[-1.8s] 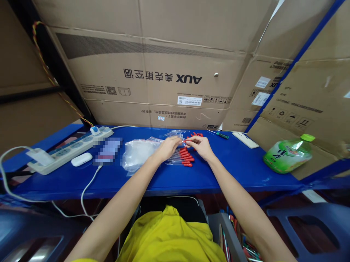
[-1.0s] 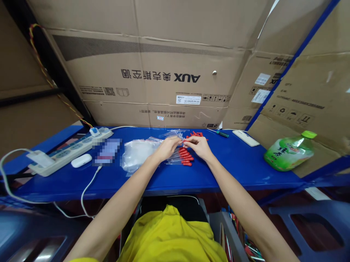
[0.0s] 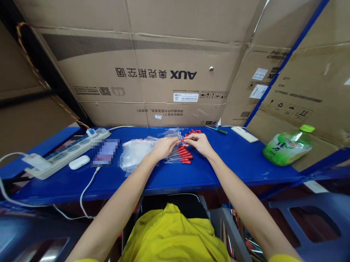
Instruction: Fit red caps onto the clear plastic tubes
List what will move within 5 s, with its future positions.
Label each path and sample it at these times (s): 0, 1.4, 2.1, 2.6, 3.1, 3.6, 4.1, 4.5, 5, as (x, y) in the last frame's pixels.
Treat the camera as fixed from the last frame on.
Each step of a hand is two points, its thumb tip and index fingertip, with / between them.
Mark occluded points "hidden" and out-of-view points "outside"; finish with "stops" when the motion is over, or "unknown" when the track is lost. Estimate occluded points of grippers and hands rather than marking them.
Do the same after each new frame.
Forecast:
clear plastic tube: (178, 140) (178, 138) (179, 139) (172, 145) (171, 147) (171, 147) (171, 147) (171, 147) hidden
red cap: (185, 139) (186, 137) (187, 138) (181, 143) stops
left hand: (179, 142)/(178, 146) (178, 139)/(178, 143) (178, 141)/(178, 144) (172, 141)/(173, 143) (173, 144)/(173, 145) (173, 144)/(174, 145) (166, 142)/(166, 142) (169, 145)/(169, 145) (171, 145)/(172, 145)

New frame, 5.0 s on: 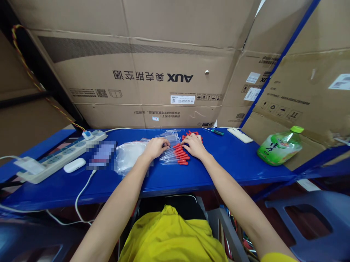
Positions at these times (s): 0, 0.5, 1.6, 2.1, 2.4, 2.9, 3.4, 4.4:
clear plastic tube: hidden (169, 146) (169, 140) (172, 139) (170, 138) (170, 140) (171, 140) (174, 140)
red cap: hidden hidden (186, 137) (190, 135) (191, 146) (193, 146) (191, 145) (184, 138)
left hand: (168, 147)/(169, 147) (171, 146)/(172, 148) (169, 141)/(171, 140) (172, 141)/(175, 140) (170, 138)/(172, 140) (171, 139)/(170, 142) (172, 140)/(170, 144) (175, 141)/(174, 144)
right hand: (182, 145)/(181, 146) (182, 145)/(182, 146) (185, 137)/(185, 138) (189, 138)/(188, 137) (192, 148)/(188, 145) (192, 150)/(188, 148) (189, 147)/(189, 147) (182, 139)/(183, 138)

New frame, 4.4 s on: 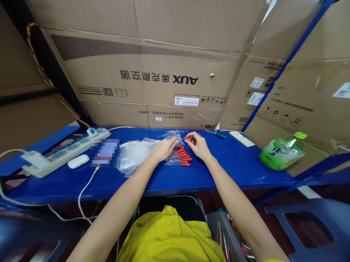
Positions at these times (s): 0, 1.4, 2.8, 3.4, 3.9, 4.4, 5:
right hand: (185, 140)/(186, 139) (183, 142)/(183, 142) stops

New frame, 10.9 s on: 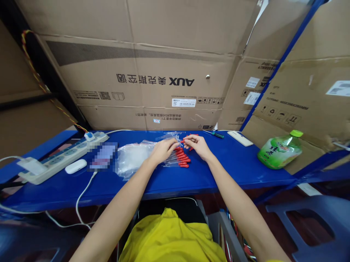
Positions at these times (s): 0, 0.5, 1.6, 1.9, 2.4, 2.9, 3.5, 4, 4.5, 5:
clear plastic tube: (177, 143) (177, 143) (177, 143) (176, 144) (176, 144) (174, 145) (170, 150) stops
red cap: (184, 141) (185, 140) (184, 141) (184, 141) (184, 143) (183, 143) (179, 148) stops
left hand: (178, 143)/(177, 147) (178, 143)/(177, 147) (177, 144)/(176, 148) (178, 144)/(176, 149) (178, 144)/(174, 150) (174, 143)/(173, 148) (169, 148)/(170, 148) (169, 148)/(169, 149) (167, 145)/(167, 146) (167, 144)/(168, 146)
right hand: (184, 141)/(184, 140) (184, 141)/(184, 140) (183, 142)/(183, 140) (183, 143)/(184, 142) (183, 144)/(183, 144) (181, 144)/(181, 143) (179, 148)/(178, 148) (189, 138)/(188, 143) (189, 142)/(189, 145) (188, 144)/(190, 150)

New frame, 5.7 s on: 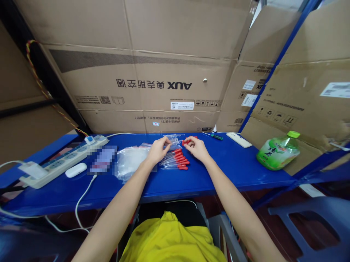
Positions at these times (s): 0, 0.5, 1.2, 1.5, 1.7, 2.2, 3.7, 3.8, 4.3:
left hand: (171, 144)/(170, 145) (177, 150)/(178, 149) (172, 143)/(174, 144) (175, 144)/(175, 147) (176, 145)/(176, 148) stops

